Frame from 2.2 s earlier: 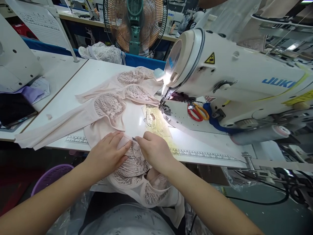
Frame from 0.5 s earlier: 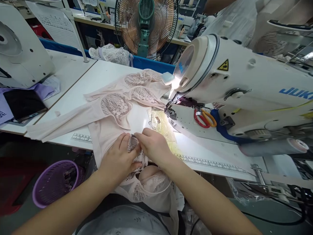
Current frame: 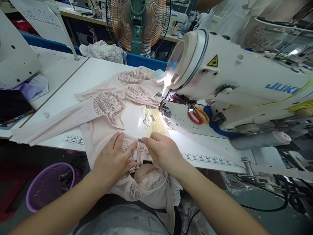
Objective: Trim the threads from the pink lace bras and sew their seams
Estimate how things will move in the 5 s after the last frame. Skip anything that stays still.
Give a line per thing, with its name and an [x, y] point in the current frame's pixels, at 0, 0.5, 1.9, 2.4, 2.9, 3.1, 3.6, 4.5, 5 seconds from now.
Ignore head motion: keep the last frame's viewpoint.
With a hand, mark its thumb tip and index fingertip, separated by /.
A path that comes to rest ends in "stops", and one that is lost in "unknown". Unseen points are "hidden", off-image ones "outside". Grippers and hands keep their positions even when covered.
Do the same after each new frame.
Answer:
pink lace bra: [137, 168] [137, 169] [138, 172] [137, 172] [138, 172] [137, 173] [144, 178] [130, 174] [131, 175]
small grey blade: [140, 140] [137, 139] [148, 150] [146, 148] [149, 150] [176, 146] [180, 131] hidden hidden
left hand: [133, 160]/[135, 143] [133, 160]/[135, 142] [137, 176]/[144, 152] [137, 175]/[145, 152] [136, 174]/[145, 151] [139, 176]/[146, 154] [142, 163]/[141, 154] [118, 154]/[122, 145] [118, 154]/[123, 144]
right hand: [148, 144]/[143, 145] [148, 144]/[144, 147] [155, 155]/[152, 157] [153, 153]/[149, 154] [157, 155]/[153, 158] [182, 146]/[176, 147] [182, 135]/[178, 134] unknown

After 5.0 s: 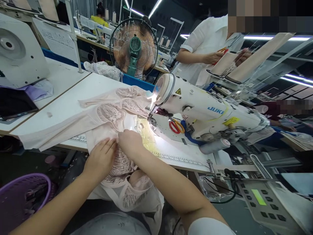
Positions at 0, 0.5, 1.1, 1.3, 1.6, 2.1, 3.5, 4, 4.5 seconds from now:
pink lace bra: [123, 171] [124, 170] [124, 173] [126, 168] [127, 168] [131, 173] [128, 167] [126, 167] [127, 169]
left hand: [114, 151]/[119, 143] [114, 153]/[118, 145] [115, 153]/[118, 145] [116, 153]/[118, 145] [117, 155]/[118, 146] [127, 151]/[129, 142] [124, 158]/[126, 147] stops
right hand: [122, 141]/[121, 141] [129, 137]/[128, 138] [119, 142]/[119, 143] [132, 135]/[131, 135] [131, 133]/[134, 137] [131, 136]/[131, 138] [138, 146]/[132, 144] [131, 148]/[127, 143] [134, 147]/[128, 140]

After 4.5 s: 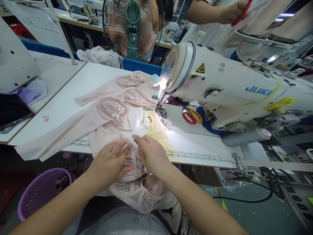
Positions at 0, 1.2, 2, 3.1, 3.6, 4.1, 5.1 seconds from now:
pink lace bra: [134, 173] [139, 180] [135, 181] [133, 181] [148, 185] [150, 194] [152, 182]
small grey blade: hidden hidden [131, 146] [191, 143] hidden hidden hidden
long pale thread: hidden hidden hidden [150, 152] [220, 190] [251, 219] outside
left hand: [131, 163]/[130, 147] [122, 159]/[127, 151] [116, 155]/[120, 149] [109, 154]/[114, 150] [123, 155]/[126, 150] [130, 162]/[133, 155] [135, 155]/[135, 146]
right hand: [140, 147]/[134, 139] [210, 157]/[210, 161] [135, 149]/[139, 155] [194, 152]/[205, 167] unknown

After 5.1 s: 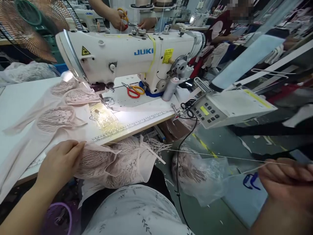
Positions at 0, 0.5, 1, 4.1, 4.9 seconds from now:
pink lace bra: [112, 162] hidden hidden [95, 150] [93, 143]
small grey blade: hidden hidden [171, 140] hidden [134, 96]
red and orange scissors: [133, 90] [133, 90] [133, 90] [133, 95] [112, 145]

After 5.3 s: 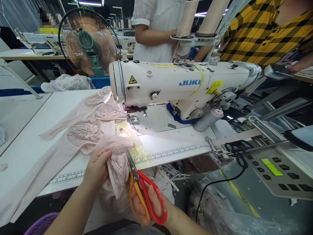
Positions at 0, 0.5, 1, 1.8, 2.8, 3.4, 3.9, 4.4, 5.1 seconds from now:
pink lace bra: [117, 171] [117, 171] [118, 170] [118, 170] [119, 174] [118, 177] [119, 181] stops
left hand: [114, 150]/[115, 153] [114, 150]/[115, 152] [113, 150]/[114, 154] [114, 151]/[114, 155] [119, 159]/[123, 167] [118, 156]/[118, 154] [127, 145]/[127, 151] stops
right hand: [149, 183]/[132, 196] [149, 182]/[134, 196] [149, 181]/[133, 195] [149, 181]/[134, 195] [147, 183]/[133, 192] [147, 188]/[136, 189] [147, 187]/[136, 189] [149, 189]/[137, 190] [147, 191]/[138, 192]

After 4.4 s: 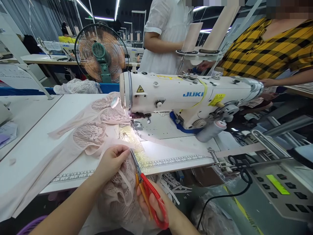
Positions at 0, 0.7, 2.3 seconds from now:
pink lace bra: [121, 184] [121, 185] [125, 154]
red and orange scissors: [145, 187] [145, 187] [173, 124]
left hand: [131, 150]/[131, 155] [132, 150]/[131, 157] [140, 159]/[141, 159]
right hand: [150, 194]/[138, 195] [148, 197]/[138, 197] [146, 168]/[148, 162]

